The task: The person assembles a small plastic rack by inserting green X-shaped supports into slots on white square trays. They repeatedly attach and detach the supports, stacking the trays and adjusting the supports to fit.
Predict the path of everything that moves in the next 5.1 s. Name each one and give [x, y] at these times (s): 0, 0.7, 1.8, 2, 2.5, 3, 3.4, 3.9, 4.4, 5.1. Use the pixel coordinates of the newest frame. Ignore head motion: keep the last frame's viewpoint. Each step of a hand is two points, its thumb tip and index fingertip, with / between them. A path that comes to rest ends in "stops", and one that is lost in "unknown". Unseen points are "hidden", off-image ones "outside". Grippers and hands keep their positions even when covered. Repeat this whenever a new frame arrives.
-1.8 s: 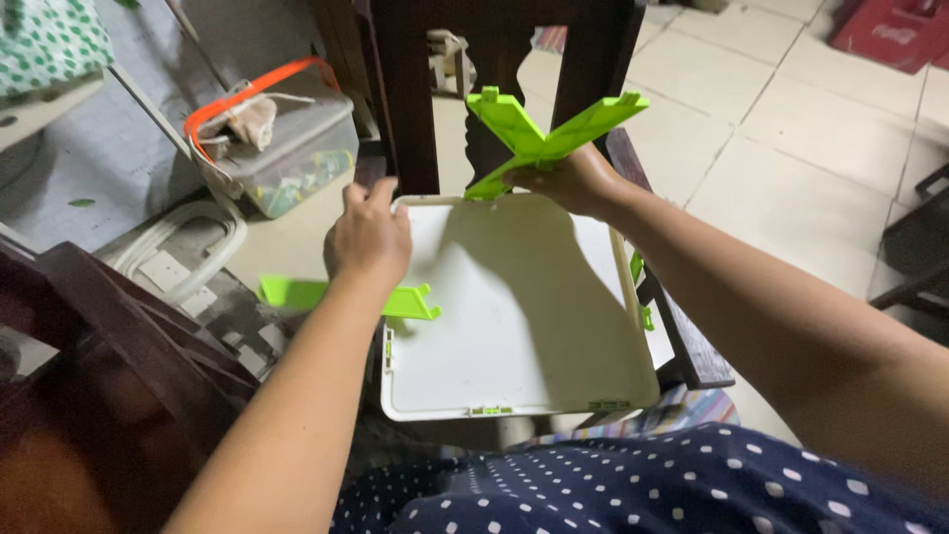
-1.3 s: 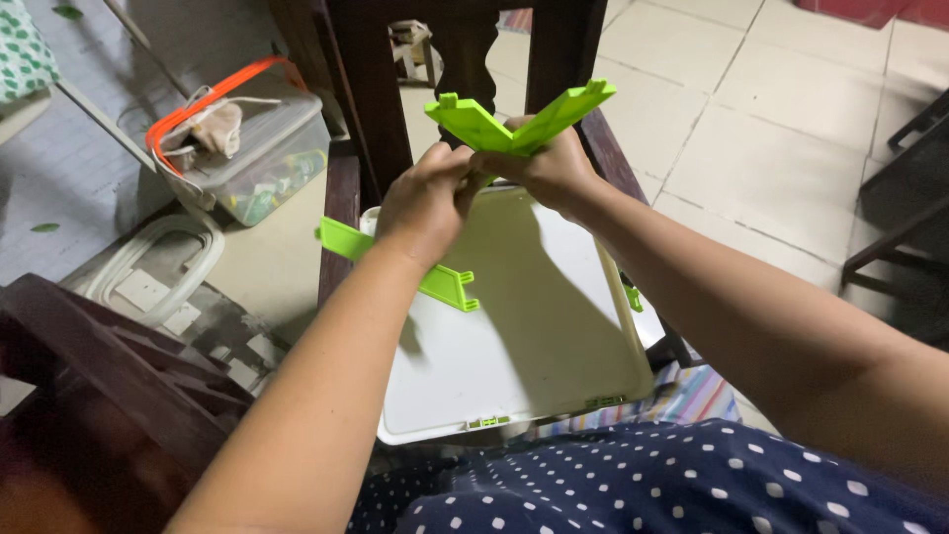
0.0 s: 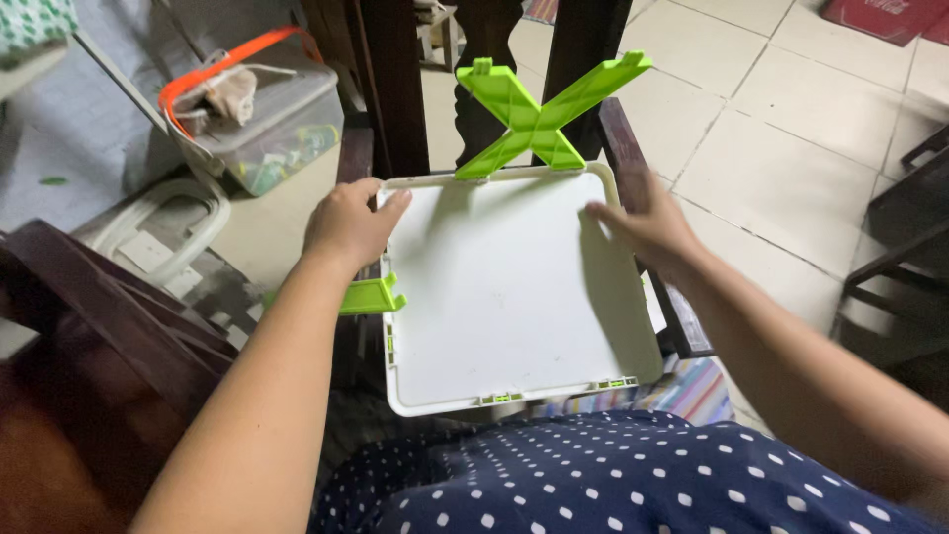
white stacked tray rack: [516, 289] [476, 249] [489, 249] stops
green X-shaped support: [535, 126] [411, 96] [415, 110] [420, 104] stops
green X-shaped support: [353, 297] [365, 381] [343, 251] [376, 232] [431, 183] [454, 209] [448, 212] [436, 234] [413, 269] [420, 235]
left hand: [405, 198]/[385, 198] [325, 242]/[331, 236] [204, 163]/[226, 176] [258, 159]/[267, 147] [297, 122]/[303, 110] [271, 185]/[282, 176] [290, 189]/[300, 180] [286, 152]/[299, 149] [343, 247]/[350, 240] [410, 239]/[395, 215]
right hand: [587, 203]/[615, 169] [508, 135]/[508, 140] [481, 403]/[399, 271] [448, 318]/[419, 267] [457, 283]/[440, 233] [476, 297]/[456, 263] [475, 298]/[461, 269] [472, 318]/[452, 277] [471, 335]/[455, 297] [484, 230]/[455, 217]

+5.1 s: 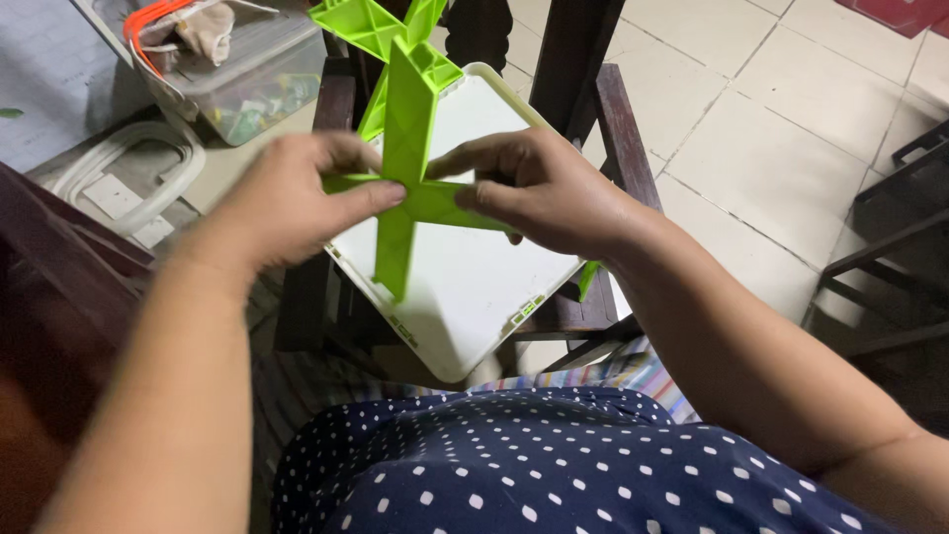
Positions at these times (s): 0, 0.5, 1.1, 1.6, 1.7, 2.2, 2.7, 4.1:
white stacked tray rack: [463, 230] [460, 234] [463, 207] [438, 149] [440, 151] [451, 159] stops
green X-shaped support: [403, 40] [413, 66] [398, 36] [297, 51] [300, 50] [315, 59] stops
green X-shaped support: [400, 196] [377, 160] [342, 146] [326, 175] [319, 160] [424, 145] [450, 176] [412, 200]
left hand: [385, 198]/[374, 169] [349, 166]/[365, 160] [318, 143]/[321, 154] [309, 179]/[307, 189] [305, 165]/[304, 174] [404, 159]/[411, 159] [376, 238]/[370, 229] [371, 248]/[366, 230]
right hand: [466, 199]/[437, 180] [601, 217]/[591, 247] [548, 246]/[597, 214] [518, 148]/[519, 103] [518, 143]/[523, 99] [482, 218]/[474, 212] [498, 255]/[499, 256] [483, 245]/[502, 230]

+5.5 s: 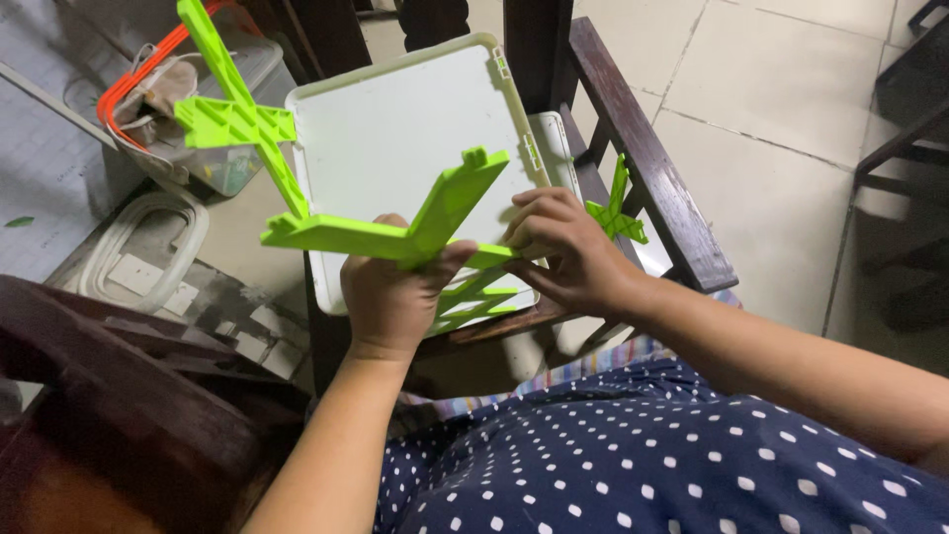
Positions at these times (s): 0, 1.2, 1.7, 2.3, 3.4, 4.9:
white stacked tray rack: [415, 175] [402, 161] [411, 152] [403, 155] [416, 155] [411, 146]
green X-shaped support: [257, 125] [234, 117] [244, 97] [237, 112] [237, 109] [247, 90]
green X-shaped support: [412, 248] [361, 198] [392, 210] [382, 206] [404, 198] [395, 196]
left hand: [475, 239]/[421, 254] [419, 189]/[391, 183] [459, 209]/[425, 211] [373, 214]/[321, 211] [455, 187]/[420, 170] [406, 215]/[398, 247]
right hand: [509, 271]/[509, 250] [476, 220]/[462, 234] [490, 206]/[467, 232] [497, 193]/[469, 210] [492, 203]/[489, 210] [447, 217]/[443, 196]

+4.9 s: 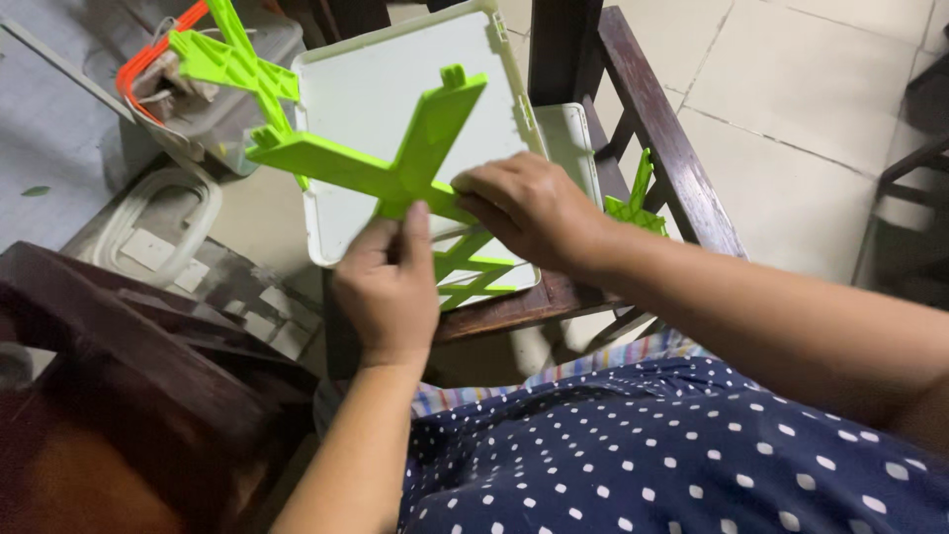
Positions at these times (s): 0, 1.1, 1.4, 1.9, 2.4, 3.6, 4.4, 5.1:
white stacked tray rack: [423, 133] [418, 156] [420, 154] [406, 143] [414, 147] [398, 150] stops
green X-shaped support: [255, 74] [245, 102] [250, 95] [228, 92] [239, 97] [214, 96] stops
green X-shaped support: [405, 185] [400, 206] [393, 186] [391, 204] [383, 194] [392, 184] [402, 201] [397, 204]
left hand: [416, 205]/[408, 238] [450, 198]/[422, 195] [442, 188]/[430, 201] [445, 192]/[428, 210] [437, 190]/[410, 192] [373, 153]/[390, 198] [264, 103]/[269, 131] [281, 153]/[286, 153]
right hand: [458, 207]/[455, 186] [534, 210]/[555, 181] [491, 228]/[479, 222] [496, 202]/[460, 212] [496, 200]/[466, 210] [412, 204]/[412, 200] [409, 94]/[432, 113] [425, 213]/[436, 169]

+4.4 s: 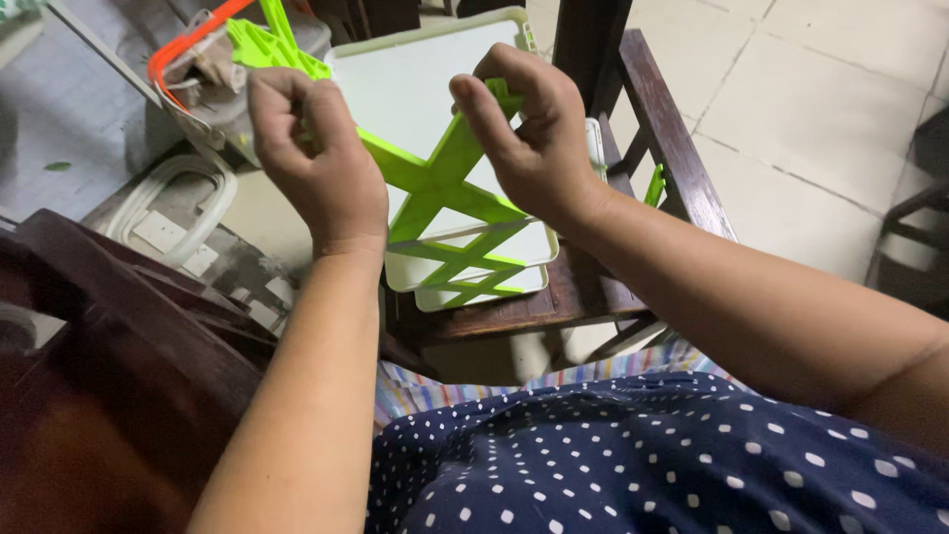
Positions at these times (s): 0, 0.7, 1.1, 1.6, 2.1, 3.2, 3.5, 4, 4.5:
white stacked tray rack: [437, 136] [437, 136] [437, 136] [437, 136] [439, 135] [465, 141] stops
green X-shaped support: [286, 53] [286, 53] [286, 53] [286, 53] [285, 65] [365, 29] [351, 40] [368, 44] [372, 32]
green X-shaped support: [436, 184] [432, 186] [420, 207] [420, 198] [415, 181] [336, 165] [341, 163] [343, 165] [336, 156]
left hand: [317, 84]/[320, 110] [338, 127]/[333, 131] [464, 217]/[432, 200] [449, 208]/[415, 200] [315, 242]/[297, 245] [317, 152]/[324, 134] [331, 116]/[305, 127] [339, 127]/[328, 135] [408, 222]/[371, 197]
right hand: [456, 83]/[473, 104] [458, 196]/[471, 156] [491, 229]/[490, 211] [485, 227]/[484, 204] [547, 135]/[542, 138] [462, 227]/[449, 238] [461, 232]/[448, 242] [465, 226]/[450, 236] [569, 140]/[569, 156]

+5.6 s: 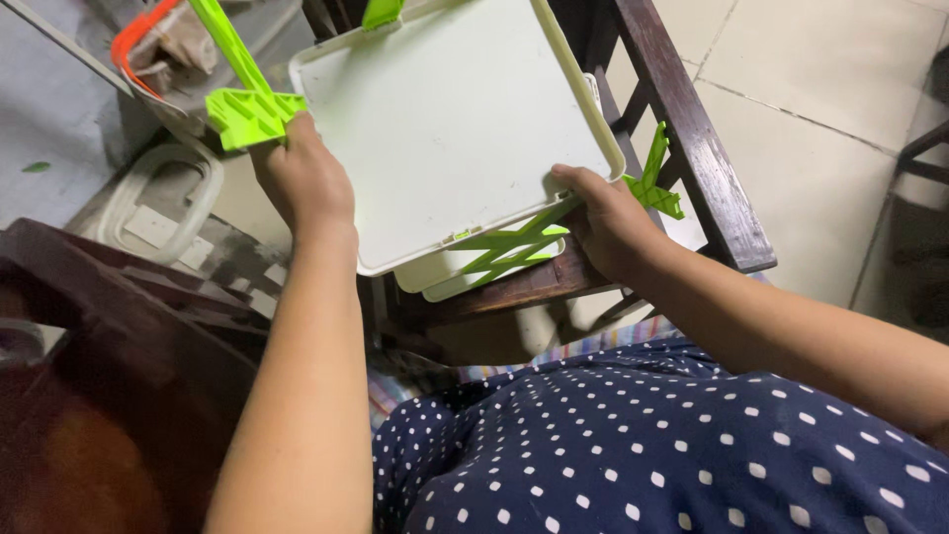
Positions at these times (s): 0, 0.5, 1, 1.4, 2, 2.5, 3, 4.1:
white stacked tray rack: [452, 133] [446, 129] [446, 123] [436, 126] [442, 120] [440, 121] [432, 118] [452, 104]
green X-shaped support: [384, 10] [363, 17] [376, 2] [378, 5] outside outside outside outside
green X-shaped support: [277, 119] [272, 125] [268, 107] [255, 99] [259, 110] [253, 99] [244, 105] [271, 93]
left hand: [300, 112]/[317, 126] [292, 123]/[289, 113] [317, 118]/[306, 135] [273, 71]/[293, 87] [275, 92]/[273, 82] [281, 65]/[229, 69] [247, 49]/[281, 88] [379, 187]/[317, 149]
right hand: [565, 169]/[557, 175] [563, 170]/[552, 180] [599, 108]/[565, 118] [559, 104]/[553, 126] [557, 106]/[544, 126] [556, 115]/[548, 130] [551, 119]/[545, 131] [663, 195]/[664, 155]

